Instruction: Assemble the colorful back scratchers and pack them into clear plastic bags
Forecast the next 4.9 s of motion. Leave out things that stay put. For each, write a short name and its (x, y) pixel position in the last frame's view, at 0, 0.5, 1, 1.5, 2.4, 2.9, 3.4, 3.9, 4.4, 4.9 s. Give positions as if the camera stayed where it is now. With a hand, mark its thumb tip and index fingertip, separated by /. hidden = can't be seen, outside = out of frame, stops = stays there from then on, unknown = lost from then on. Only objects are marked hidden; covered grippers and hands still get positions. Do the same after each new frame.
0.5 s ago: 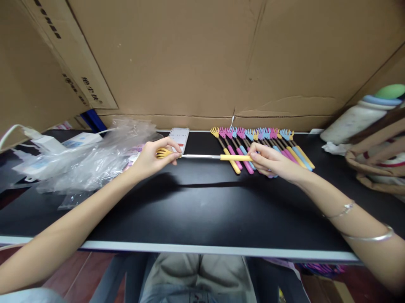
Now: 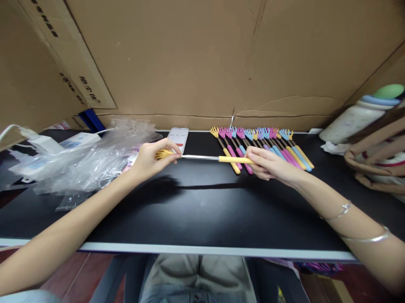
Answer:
yellow telescopic back scratcher: (211, 158) (210, 151) (211, 158) (215, 153) (212, 155) (212, 157) (211, 153) (217, 161) (219, 169) (217, 177)
left hand: (179, 154)/(177, 154) (181, 148)/(176, 147) (183, 151)/(179, 150) (185, 150)/(181, 151) (182, 153)/(179, 153) (182, 153)/(179, 153) (183, 149)/(180, 148) (191, 163)/(191, 159) (194, 170)/(197, 168) (193, 176)/(192, 175)
right hand: (246, 154)/(253, 163) (252, 146)/(254, 153) (241, 162)/(239, 161) (244, 153)/(248, 153) (250, 149)/(255, 156) (246, 152)/(253, 159) (244, 156)/(245, 155) (237, 166)/(237, 163) (231, 171)/(227, 168) (233, 182)/(229, 177)

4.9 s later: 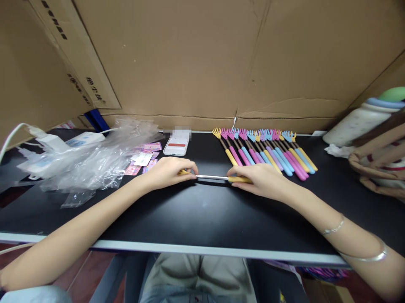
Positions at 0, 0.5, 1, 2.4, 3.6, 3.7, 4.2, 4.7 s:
yellow telescopic back scratcher: (219, 178) (219, 180) (219, 180) (220, 179) (220, 176) (220, 177) (222, 163) (215, 136)
left hand: (195, 176)/(194, 176) (195, 178)/(194, 177) (196, 181)/(196, 176) (187, 179)/(189, 174) (200, 178)/(200, 175) (202, 180)/(201, 177) (195, 163)/(187, 163) (162, 135)/(150, 138)
right hand: (235, 183)/(231, 178) (235, 182)/(235, 181) (235, 183)/(235, 182) (238, 184)/(237, 180) (233, 179)/(228, 174) (231, 179)/(229, 177) (239, 165)/(240, 164) (264, 141)/(266, 138)

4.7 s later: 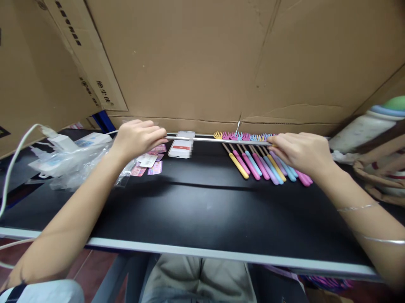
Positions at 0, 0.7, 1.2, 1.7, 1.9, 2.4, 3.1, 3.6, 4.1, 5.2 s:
yellow telescopic back scratcher: (220, 141) (227, 135) (232, 137) (234, 138) (232, 138) (228, 161) (234, 147) (235, 136) (229, 162) (233, 133)
left hand: (168, 138)/(157, 140) (144, 124)/(133, 130) (150, 128)/(137, 131) (155, 132)/(143, 136) (155, 131)/(146, 136) (196, 159)/(187, 159) (182, 145)/(172, 147) (156, 132)/(147, 136) (201, 160)/(192, 161) (151, 128)/(143, 133)
right hand: (268, 146)/(270, 143) (307, 141)/(310, 139) (313, 143)/(315, 140) (314, 142)/(316, 140) (310, 143)/(312, 140) (264, 164)/(262, 164) (286, 152)/(288, 149) (314, 141)/(316, 138) (259, 167)/(258, 169) (315, 140)/(318, 137)

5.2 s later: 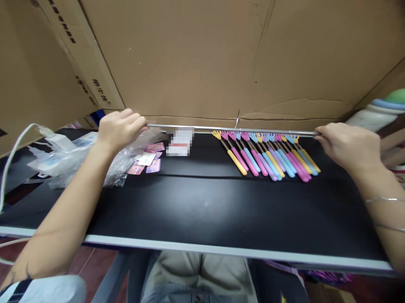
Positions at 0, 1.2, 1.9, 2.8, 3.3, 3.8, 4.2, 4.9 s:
yellow telescopic back scratcher: (231, 130) (228, 175) (233, 132) (228, 138) (229, 178) (233, 151) (233, 131) (231, 135)
left hand: (148, 126)/(140, 132) (213, 175)/(206, 176) (153, 128)/(145, 131) (164, 134)/(162, 136) (211, 172)/(205, 176) (195, 147)/(187, 150) (151, 124)/(144, 127) (157, 131)/(153, 133)
right hand: (314, 136)/(317, 133) (242, 178)/(245, 177) (313, 138)/(314, 136) (295, 146)/(295, 145) (240, 180)/(246, 180) (267, 155)/(273, 155) (315, 136)/(318, 133) (306, 141)/(307, 140)

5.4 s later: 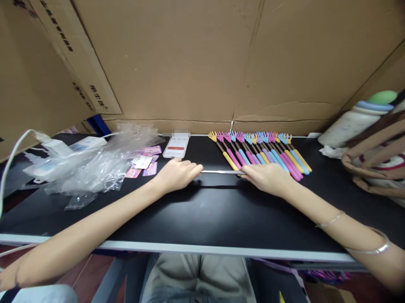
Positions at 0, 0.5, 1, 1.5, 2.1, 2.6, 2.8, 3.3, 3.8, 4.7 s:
yellow telescopic back scratcher: (224, 172) (226, 165) (227, 133) (227, 132) (221, 138) (222, 135) (228, 136) (226, 137) (224, 150) (229, 166)
left hand: (200, 169)/(195, 173) (202, 163)/(195, 165) (143, 127)/(136, 133) (144, 130)/(142, 129) (138, 133)/(132, 125) (138, 126)/(133, 126) (143, 127)/(138, 124) (135, 127)/(131, 123) (175, 144)/(168, 139) (194, 167)/(194, 158)
right hand: (241, 175)/(245, 176) (245, 167)/(246, 168) (310, 135)/(311, 133) (302, 139)/(308, 136) (312, 147)/(313, 142) (315, 134)/(324, 131) (324, 136)/(332, 129) (325, 139)/(330, 133) (277, 149)/(276, 152) (254, 171)/(250, 171)

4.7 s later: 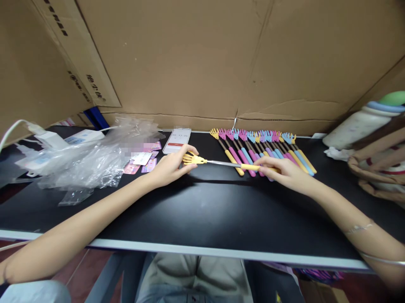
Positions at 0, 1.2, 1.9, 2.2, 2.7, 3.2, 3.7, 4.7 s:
yellow telescopic back scratcher: (232, 165) (245, 132) (219, 153) stops
left hand: (195, 166)/(195, 156) (190, 167)/(196, 161) (186, 163)/(196, 162) (187, 164)/(195, 162) (187, 164)/(196, 162) (187, 165)/(196, 163) (191, 168)/(200, 169) (190, 169)/(200, 169)
right hand: (257, 171)/(252, 171) (251, 145)/(251, 138) (219, 153)/(214, 152) (219, 155)/(214, 152) (216, 150)/(216, 152) (229, 162)/(226, 163) (212, 185)/(212, 188) (226, 168)/(224, 171)

